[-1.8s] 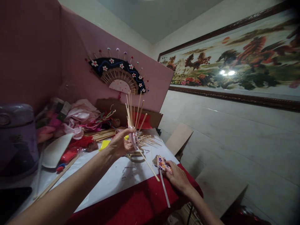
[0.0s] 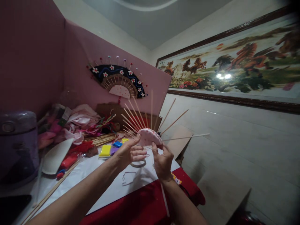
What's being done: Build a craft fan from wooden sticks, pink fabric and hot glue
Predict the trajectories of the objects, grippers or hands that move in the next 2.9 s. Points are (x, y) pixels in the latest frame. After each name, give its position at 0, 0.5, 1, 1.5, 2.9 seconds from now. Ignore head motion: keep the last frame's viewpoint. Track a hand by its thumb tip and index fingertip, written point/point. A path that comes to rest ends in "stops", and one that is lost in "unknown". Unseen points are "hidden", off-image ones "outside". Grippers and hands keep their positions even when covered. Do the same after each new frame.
pink fan with wooden stick ribs: (150, 133) (163, 129) (156, 130) (150, 139) (142, 131)
single wooden stick: hidden hidden (120, 133) (129, 136) hidden
left hand: (141, 137)/(141, 142) (140, 151)/(136, 153) (143, 143)/(141, 141) (146, 137)/(144, 130) (145, 144)/(138, 144)
right hand: (154, 143)/(153, 144) (171, 138)/(170, 140) (166, 142)/(166, 143) (155, 141)/(152, 140) (138, 145)/(138, 143)

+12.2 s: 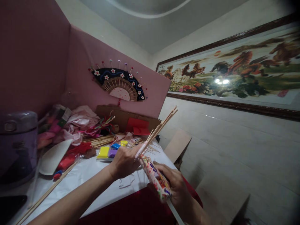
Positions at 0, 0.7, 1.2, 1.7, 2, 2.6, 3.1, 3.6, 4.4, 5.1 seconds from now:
floral hot glue gun: (155, 177) (170, 194) (158, 196) (151, 196) (154, 197) (158, 200) (160, 200) (157, 191) (155, 187) (165, 196)
left hand: (139, 155)/(146, 144) (141, 153)/(144, 150) unknown
right hand: (152, 182)/(150, 175) (161, 208)/(161, 184) (147, 210)/(149, 188) (144, 217)/(146, 191) (147, 216)/(148, 190) (154, 213)/(153, 193) (153, 212)/(154, 191) (147, 208)/(150, 186) (150, 192)/(148, 181) (162, 201)/(158, 183)

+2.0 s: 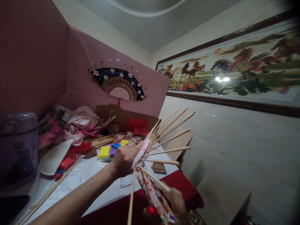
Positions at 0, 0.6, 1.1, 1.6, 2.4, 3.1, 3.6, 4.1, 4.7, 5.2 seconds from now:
pink fan with wooden stick ribs: (143, 151) (144, 151) (144, 152) (144, 150) (144, 151) (141, 149) (142, 150) (136, 141) stops
floral hot glue gun: (154, 196) (159, 198) (160, 198) (157, 189) (155, 186) (164, 194) (185, 182) (189, 163) (164, 174) (163, 169)
left hand: (142, 158)/(147, 140) (140, 154)/(146, 138) (139, 155)/(145, 138) (143, 158)/(147, 143) (142, 159)/(148, 145) (142, 153)/(147, 145) (142, 156)/(148, 144) (138, 148)/(142, 137) (136, 147)/(140, 135) (136, 148)/(139, 137)
right hand: (147, 215)/(148, 189) (154, 211)/(153, 191) (153, 210)/(154, 190) (147, 206)/(150, 184) (150, 190)/(148, 180) (162, 199)/(158, 181) (178, 181)/(180, 171) (186, 165)/(184, 162) (168, 180)/(165, 171) (167, 173)/(164, 165)

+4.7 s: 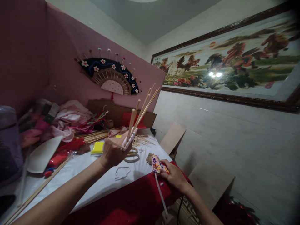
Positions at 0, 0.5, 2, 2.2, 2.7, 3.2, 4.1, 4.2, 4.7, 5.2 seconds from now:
pink fan with wooden stick ribs: (131, 134) (131, 135) (108, 123) (103, 120) (95, 115) (92, 114) (106, 113) (108, 114) (97, 107) (115, 117)
left hand: (130, 140)/(133, 129) (130, 141)/(133, 131) (111, 129)/(110, 123) (109, 127)/(109, 121) (102, 123)/(97, 132) (99, 122)/(95, 134) (114, 121)/(113, 135) (115, 121)/(112, 134) (105, 115)/(103, 124) (119, 125)/(117, 133)
right hand: (161, 171)/(159, 162) (161, 165)/(158, 158) (121, 146)/(116, 151) (122, 144)/(120, 144) (71, 202)/(71, 198) (74, 210)/(71, 205) (120, 136)/(119, 133) (121, 135)/(120, 141) (156, 134)/(150, 139) (136, 130)/(133, 128)

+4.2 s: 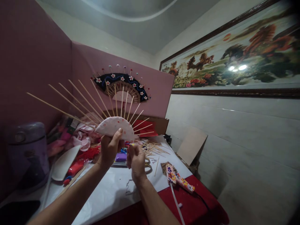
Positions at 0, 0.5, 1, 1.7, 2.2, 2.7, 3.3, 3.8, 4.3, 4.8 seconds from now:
pink fan with wooden stick ribs: (115, 123) (105, 118) (123, 126) (108, 119) (111, 120) (114, 121) (118, 122) (117, 123) (115, 126) (116, 127)
left hand: (122, 130)/(120, 144) (113, 125)/(112, 133) (126, 134)/(125, 142) (114, 126)/(112, 133) unknown
right hand: (130, 145)/(129, 150) (168, 143)/(161, 149) (145, 139)/(142, 137) (168, 145)/(161, 150) (155, 145)/(150, 149) (109, 169)/(114, 173) (130, 149)/(127, 158) (134, 165)/(127, 170) (88, 210)/(97, 216) (100, 192)/(96, 193)

